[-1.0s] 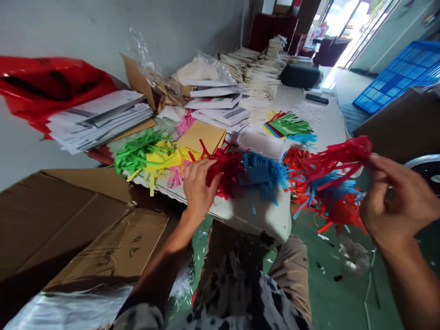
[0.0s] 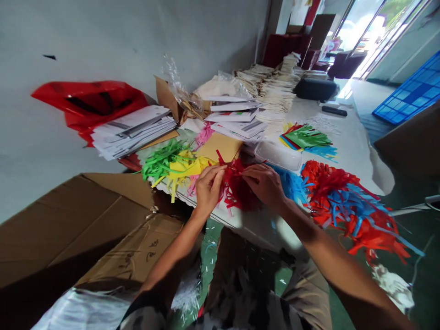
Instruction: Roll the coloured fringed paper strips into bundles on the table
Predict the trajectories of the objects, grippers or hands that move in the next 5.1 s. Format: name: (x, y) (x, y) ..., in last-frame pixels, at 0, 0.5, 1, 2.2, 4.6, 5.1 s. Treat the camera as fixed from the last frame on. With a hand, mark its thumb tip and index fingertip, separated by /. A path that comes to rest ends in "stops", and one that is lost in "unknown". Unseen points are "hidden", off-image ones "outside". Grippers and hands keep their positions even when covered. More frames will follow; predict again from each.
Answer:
red fringed paper sheet: hidden hidden hidden hidden outside (371, 247)
stack of red fringed paper: (234, 182) (234, 181) (233, 182) (232, 183) hidden (240, 173)
left hand: (225, 173)/(229, 170) (233, 183)/(230, 179) (230, 182)/(230, 186) (233, 181)/(230, 189) unknown
right hand: (244, 176)/(239, 177) (241, 178)/(235, 179) (239, 180)/(232, 177) (238, 179)/(229, 173) outside (394, 230)/(382, 223)

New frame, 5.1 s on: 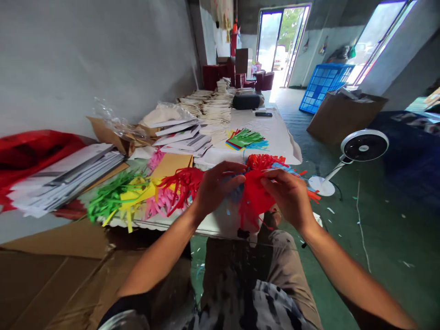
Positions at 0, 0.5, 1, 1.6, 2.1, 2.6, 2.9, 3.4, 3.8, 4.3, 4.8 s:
red fringed paper sheet: (256, 195) (256, 209) (252, 226) (247, 225) (266, 233) (257, 186) (237, 216) (244, 221) (244, 218) (246, 221) (246, 221)
left hand: (246, 177)/(245, 171) (256, 189)/(251, 174) (246, 210)/(246, 201) (239, 197)/(245, 192) (242, 244)/(244, 248) (229, 193)/(225, 196) (197, 222)/(211, 198) (240, 237)/(246, 229) (237, 225)/(236, 230) (237, 220)/(232, 222) (237, 217)/(230, 219)
right hand: (262, 180)/(259, 179) (261, 188)/(257, 185) (259, 210)/(257, 213) (255, 200)/(254, 203) (262, 211)/(267, 208) (284, 187)/(280, 186) (258, 233)/(251, 235) (258, 236)/(248, 224) (255, 223)/(254, 224) (257, 220)/(260, 221) (259, 218)/(261, 218)

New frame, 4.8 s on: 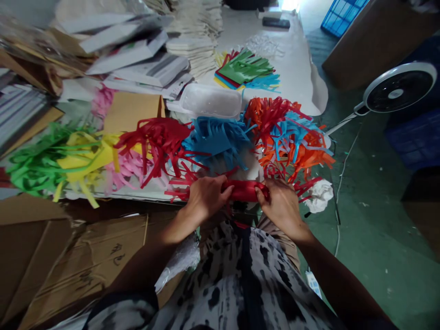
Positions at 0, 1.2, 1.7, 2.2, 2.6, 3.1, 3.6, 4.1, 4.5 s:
red fringed paper sheet: (243, 191) (232, 193) (249, 190) (251, 189) (253, 189) (247, 188) (245, 187) (247, 187) (240, 188)
left hand: (232, 187)/(223, 188) (201, 192)/(199, 192) (243, 199)/(248, 195) (248, 204)/(246, 197) (247, 196)/(248, 193) (235, 190)/(231, 192) (231, 186)/(227, 188) (233, 193)/(243, 195) (214, 192)/(220, 194)
right hand: (259, 188)/(260, 186) (262, 204)/(260, 202) (257, 200)/(257, 197) (267, 196)/(262, 198) (259, 198)/(256, 190) (261, 188)/(261, 189) (257, 184)/(263, 184) (262, 197)/(252, 192) (269, 193)/(262, 192)

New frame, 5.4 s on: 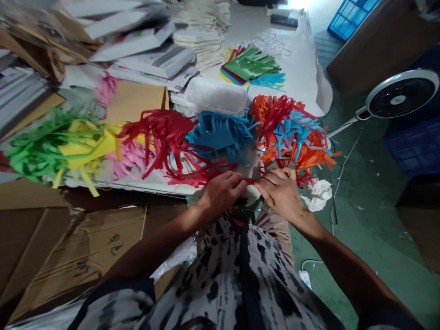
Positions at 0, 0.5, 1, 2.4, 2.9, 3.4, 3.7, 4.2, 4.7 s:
red fringed paper sheet: (250, 182) (246, 183) (247, 182) (248, 182) (246, 181) (247, 188) (236, 196) (248, 194) (256, 203)
left hand: (240, 185)/(244, 184) (232, 180)/(229, 183) (237, 181)/(240, 179) (241, 182)/(238, 183) (233, 179)/(232, 178) (237, 200)/(244, 192) (230, 210)/(238, 204) (243, 202)/(248, 195) (286, 183)/(277, 180)
right hand: (257, 185)/(255, 185) (263, 182)/(262, 184) (260, 183)/(255, 178) (258, 182)/(259, 184) (260, 181)/(262, 182) (259, 192)/(249, 186) (246, 207)/(241, 201) (257, 191)/(257, 193) (293, 166)/(286, 171)

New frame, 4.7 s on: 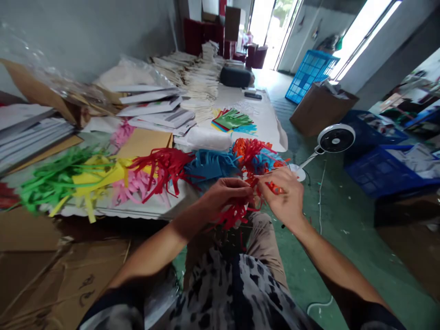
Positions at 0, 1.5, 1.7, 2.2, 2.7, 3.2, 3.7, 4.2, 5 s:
red fringed paper sheet: (239, 207) (204, 202) (203, 207) (225, 201) (248, 203) (247, 197) stops
left hand: (254, 190)/(251, 190) (208, 183)/(207, 181) (209, 186)/(208, 183) (237, 190)/(237, 190) (260, 189)/(260, 192) (261, 192)/(263, 192) (262, 192)/(262, 193) (261, 196)/(263, 197) (261, 197)/(261, 200)
right hand: (259, 180)/(256, 184) (221, 141)/(218, 138) (217, 144)/(217, 145) (238, 187)/(234, 185) (266, 187)/(267, 182) (267, 190)/(267, 188) (266, 191)/(265, 191) (266, 198)/(266, 198) (266, 198)/(267, 195)

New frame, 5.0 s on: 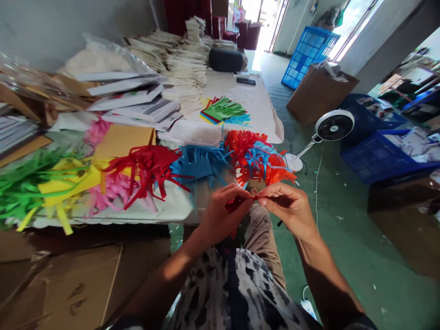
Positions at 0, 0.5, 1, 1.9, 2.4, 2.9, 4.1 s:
red fringed paper sheet: (236, 204) (236, 209) (234, 209) (234, 214) (231, 228) (232, 228) (238, 210)
left hand: (253, 200)/(253, 203) (255, 204)/(257, 207) (255, 202)/(258, 203) (255, 206)/(257, 209) (256, 203)/(254, 204) (255, 201)/(254, 202) (261, 206)/(261, 209)
right hand: (259, 201)/(260, 198) (258, 204)/(259, 201) (261, 202)/(262, 198) (261, 207)/(261, 207) (256, 206)/(253, 199) (263, 201)/(263, 196) (262, 207)/(265, 207)

